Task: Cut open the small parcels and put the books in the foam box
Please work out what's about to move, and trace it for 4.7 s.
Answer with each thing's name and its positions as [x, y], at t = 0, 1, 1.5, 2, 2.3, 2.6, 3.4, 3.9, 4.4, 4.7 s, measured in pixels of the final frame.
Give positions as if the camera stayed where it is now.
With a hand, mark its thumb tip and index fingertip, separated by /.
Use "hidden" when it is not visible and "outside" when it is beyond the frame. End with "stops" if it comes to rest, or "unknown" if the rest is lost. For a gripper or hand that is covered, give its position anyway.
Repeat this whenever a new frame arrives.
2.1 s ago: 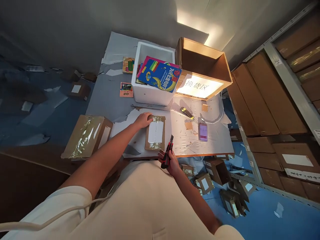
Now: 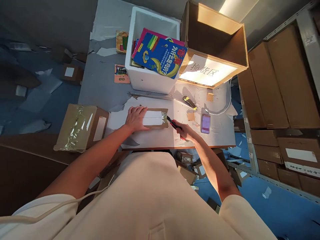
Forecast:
small taped cardboard parcel: [152, 118] [150, 118] [154, 126] [154, 126] [156, 122] [157, 117] stops
red and black utility knife: [176, 126] [179, 130] [175, 125] [176, 134] [180, 127] [178, 113] [154, 119] [157, 119] [163, 119] [164, 118]
left hand: [150, 128]/[148, 108] [144, 131]/[131, 114] [139, 124]/[139, 130] [139, 138]/[139, 133] [141, 132]/[140, 132] [147, 123]/[141, 118] [149, 129]/[151, 125] stops
right hand: [176, 132]/[174, 121] [173, 132]/[176, 127] [171, 125]/[174, 125] [171, 136]/[173, 133] [173, 130]/[176, 130] [174, 116]/[178, 118] [159, 121]/[147, 118] [160, 121]/[148, 119] [166, 122]/[155, 119] [166, 122]/[154, 118]

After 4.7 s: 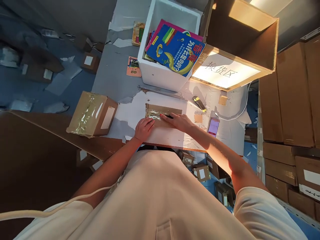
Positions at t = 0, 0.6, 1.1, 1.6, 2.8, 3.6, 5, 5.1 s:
red and black utility knife: [170, 117] [158, 122] [186, 123] [203, 129] [198, 133] [186, 122] [191, 115] [188, 119]
left hand: [154, 126]/[156, 123] [154, 126]/[156, 122] [154, 126]/[155, 122] [159, 128]/[157, 117] [164, 127]/[162, 105] [151, 119]/[151, 116] [154, 121]/[149, 104] [158, 124]/[155, 103]
right hand: [170, 121]/[160, 115] [167, 122]/[155, 117] [191, 125]/[178, 121] [197, 131]/[195, 122] [189, 136]/[185, 128] [177, 115]/[178, 115] [186, 122]/[188, 116] [186, 127]/[189, 117]

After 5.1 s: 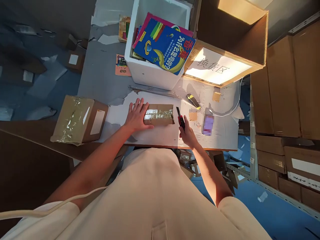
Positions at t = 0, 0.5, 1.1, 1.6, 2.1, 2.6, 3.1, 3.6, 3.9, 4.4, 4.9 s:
red and black utility knife: [181, 121] [173, 120] [173, 127] [172, 122] [176, 129] [182, 127] [181, 135] stops
left hand: [152, 126]/[147, 104] [154, 126]/[149, 104] [154, 125]/[149, 104] [155, 126]/[149, 104] [155, 126]/[149, 103] [148, 130]/[153, 123] [147, 129]/[153, 123] [144, 130]/[142, 101] [142, 126]/[140, 100] [152, 123]/[149, 119] [139, 120]/[137, 109]
right hand: [181, 128]/[183, 117] [177, 133]/[176, 117] [179, 136]/[177, 122] [177, 130]/[176, 115] [181, 139]/[183, 126] [181, 133]/[185, 126] [165, 104]/[162, 101] [164, 119]/[158, 112] [168, 129]/[162, 128] [167, 117]/[164, 115] [176, 118]/[175, 110]

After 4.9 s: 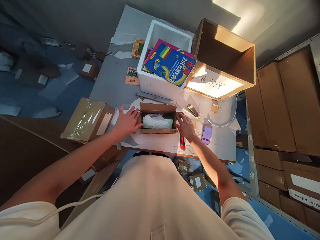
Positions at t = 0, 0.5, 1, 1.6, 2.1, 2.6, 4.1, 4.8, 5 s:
small taped cardboard parcel: [158, 119] [158, 119] [160, 120] [160, 119] [157, 105] [154, 100] stops
green and white product box: [162, 123] [162, 123] [153, 122] [150, 120] [159, 120] [156, 140] [169, 139] [167, 136] [167, 136]
left hand: [143, 124]/[142, 114] [148, 133]/[142, 111] [149, 133]/[141, 111] [151, 132]/[143, 111] [151, 121]/[141, 99] [151, 136]/[153, 117] [160, 135]/[160, 134] [160, 132]/[162, 126] [162, 133]/[163, 127]
right hand: [176, 124]/[176, 117] [176, 124]/[174, 117] [167, 122]/[163, 117] [161, 123]/[162, 112] [175, 126]/[179, 112] [162, 143]/[161, 133] [171, 139]/[169, 135] stops

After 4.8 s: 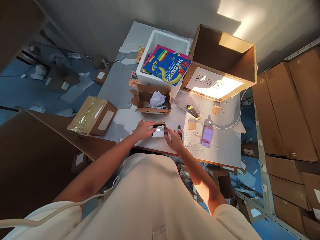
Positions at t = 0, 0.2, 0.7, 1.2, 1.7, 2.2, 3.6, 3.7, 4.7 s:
green and white product box: [158, 131] [158, 130] [159, 132] [157, 133] [155, 133] [155, 134] [152, 133] stops
white bottle with silver cap: hidden [159, 130] [159, 130] [159, 130] [157, 132] [158, 131] [140, 116] [139, 117] [146, 121]
left hand: [155, 129]/[158, 124] [156, 130]/[158, 124] [156, 128]/[158, 126] [159, 139]/[157, 125] [158, 140]/[158, 126] [157, 139]/[157, 127] [118, 137]/[135, 125] [116, 136]/[136, 128] [123, 136]/[138, 126]
right hand: [165, 136]/[163, 133] [165, 136]/[164, 133] [168, 134]/[164, 132] [166, 134]/[163, 131] [155, 136]/[160, 132] [156, 138]/[160, 131] [134, 96]/[145, 82] [133, 99]/[144, 83] [150, 113]/[163, 94]

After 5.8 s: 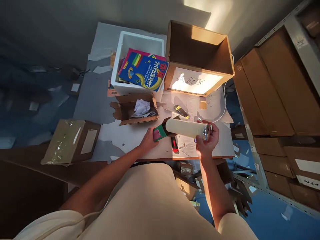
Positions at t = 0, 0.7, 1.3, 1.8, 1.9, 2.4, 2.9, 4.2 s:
small taped cardboard parcel: [137, 109] [137, 109] [137, 109] [137, 109] [137, 109] [137, 109] [137, 108] [139, 118]
green and white product box: [161, 132] [136, 145] [131, 146] [127, 147] [127, 146] [132, 144] [136, 143] hidden
white bottle with silver cap: [187, 129] [139, 146] [138, 143] [133, 143] hidden hidden hidden hidden
left hand: [158, 141]/[157, 129] [142, 151]/[138, 138] [141, 151]/[134, 133] [138, 148]/[135, 136] [139, 148]/[133, 134] [138, 150]/[134, 133] [128, 126]/[132, 118] [132, 131]/[132, 121]
right hand: [196, 135]/[208, 122] [144, 150]/[138, 140] [144, 152]/[145, 138] [134, 149]/[130, 137] [132, 150]/[128, 141] [139, 153]/[135, 141] [142, 148]/[135, 140] [167, 62]/[175, 63]

